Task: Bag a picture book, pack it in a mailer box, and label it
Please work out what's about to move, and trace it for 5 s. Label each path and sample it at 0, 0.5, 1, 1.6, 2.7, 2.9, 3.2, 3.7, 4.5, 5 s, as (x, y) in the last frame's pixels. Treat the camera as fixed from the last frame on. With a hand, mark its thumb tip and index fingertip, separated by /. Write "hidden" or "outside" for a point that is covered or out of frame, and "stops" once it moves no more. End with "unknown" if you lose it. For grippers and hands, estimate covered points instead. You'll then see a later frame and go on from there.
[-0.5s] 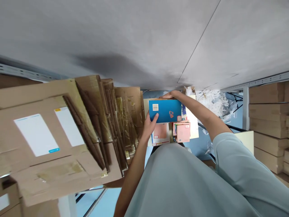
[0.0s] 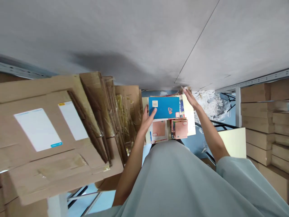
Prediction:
blue picture book: (164, 107) (165, 108) (168, 108) (168, 108) (168, 108) (168, 108) (168, 108) (168, 108) (170, 116) (226, 172)
stack of assorted books: (168, 108) (168, 106) (169, 100) stops
left hand: (156, 108)/(150, 103) (153, 109)/(147, 103) (164, 182)/(162, 172) (172, 201)/(176, 205) (180, 196)/(183, 197) (175, 195)/(180, 195) (163, 177)/(166, 174) unknown
right hand: (184, 89)/(182, 89) (186, 109)/(186, 103) (183, 163)/(178, 159) (187, 203)/(192, 201) (191, 178)/(195, 178) (188, 173)/(193, 175) (175, 164)/(177, 165) (172, 142)/(171, 138) (176, 122)/(172, 113) (234, 185)/(221, 171)

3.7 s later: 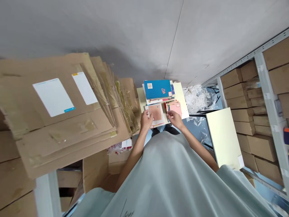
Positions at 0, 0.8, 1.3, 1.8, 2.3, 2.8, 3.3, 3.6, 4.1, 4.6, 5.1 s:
blue picture book: (158, 89) (162, 92) (212, 121) (248, 141) (262, 146) (272, 139) (274, 144) (272, 149) (275, 153) (270, 144) (274, 147)
right hand: (167, 112)/(166, 112) (168, 98)/(164, 92) (218, 127)/(209, 125) (247, 150)/(253, 149) (264, 150)/(255, 147) (275, 144)/(269, 144) (279, 147)/(267, 143) (278, 154)/(265, 147) (277, 156)/(266, 150) (275, 151)/(267, 147) (282, 152)/(270, 147)

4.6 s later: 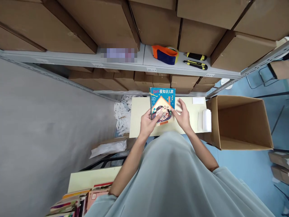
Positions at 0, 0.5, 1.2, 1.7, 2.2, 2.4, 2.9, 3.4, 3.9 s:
blue picture book: (163, 106) (164, 111) (167, 103) (162, 110) (154, 111) (154, 108) (157, 106) (144, 114) (141, 107)
left hand: (164, 113)/(161, 109) (155, 119)/(154, 108) (160, 118)/(157, 107) (151, 112)/(151, 108) (140, 113)/(137, 100) (138, 113)/(137, 102) (136, 101)/(141, 102) (138, 120)/(137, 115) (135, 113)/(133, 109)
right hand: (170, 109)/(172, 101) (166, 111)/(166, 108) (161, 109)/(161, 107) (165, 112)/(163, 107) (163, 112)/(163, 100) (163, 107)/(165, 95) (161, 108)/(155, 118) (146, 113)/(149, 112) unknown

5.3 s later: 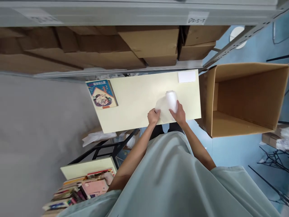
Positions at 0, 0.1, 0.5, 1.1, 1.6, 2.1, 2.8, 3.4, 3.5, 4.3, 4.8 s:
blue picture book: (102, 94) (102, 94) (102, 94) (102, 94) (102, 94) (102, 94) (102, 94) (101, 95) (101, 94) (132, 116) (132, 115)
white foam wrap roll: (172, 101) (169, 101) (164, 104) (165, 107) (182, 102) (198, 100) (197, 105) stops
left hand: (159, 110)/(159, 113) (157, 110)/(157, 113) (146, 113)/(146, 114) (121, 118)/(121, 120) (145, 116)/(141, 110) (152, 115)/(143, 107) (127, 112)/(122, 107) (98, 100)/(96, 106) (99, 98)/(94, 104) (129, 123)/(130, 122) (126, 120)/(127, 119)
right hand: (171, 109)/(178, 100) (167, 109)/(174, 99) (162, 112)/(170, 102) (180, 111)/(183, 104) (183, 108)/(188, 100) (196, 108)/(203, 101) (165, 107)/(169, 99) (110, 108)/(108, 101) (110, 105)/(109, 99) (140, 119)/(143, 117) (143, 117)/(144, 115)

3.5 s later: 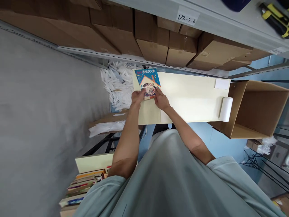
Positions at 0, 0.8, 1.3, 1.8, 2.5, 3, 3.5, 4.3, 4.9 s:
blue picture book: (148, 84) (172, 109) (171, 108) (172, 109) (193, 107) (192, 107) (222, 116) (198, 109) (198, 110)
yellow and black utility knife: (275, 19) (275, 19) (275, 19) (275, 19) (275, 19) (275, 19) (275, 19) (215, 98) (199, 104)
left hand: (145, 88)/(141, 92) (166, 115)/(166, 115) (163, 113)/(162, 112) (162, 111)/(162, 111) (196, 110)/(197, 108) (193, 113)/(195, 107) (265, 54)/(273, 42) (195, 111)/(195, 109) (198, 108)/(200, 105)
right hand: (155, 97)/(152, 90) (178, 113)/(179, 111) (178, 112)/(178, 111) (178, 112)/(177, 111) (194, 114)/(194, 114) (195, 113)/(194, 116) (265, 49)/(266, 38) (214, 101)/(215, 97) (199, 108)/(200, 102)

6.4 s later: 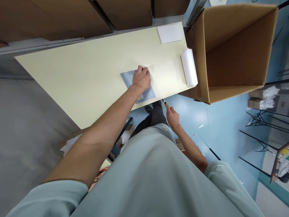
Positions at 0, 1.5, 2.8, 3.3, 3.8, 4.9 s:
blue picture book: (138, 86) (133, 77) (133, 84) (100, 79) hidden (41, 60)
translucent foam wrap sheet: (139, 86) (137, 83) (140, 86) (117, 84) (44, 49) (95, 69)
left hand: (156, 77)/(152, 76) (119, 79)/(115, 77) (137, 89)/(132, 91) (107, 84)/(107, 87) (44, 65)/(63, 67) (76, 67)/(89, 70)
right hand: (169, 112)/(166, 104) (120, 20)/(111, 19) (147, 89)/(150, 84) (124, 84)/(132, 78) (21, 2)/(60, 34) (112, 72)/(106, 66)

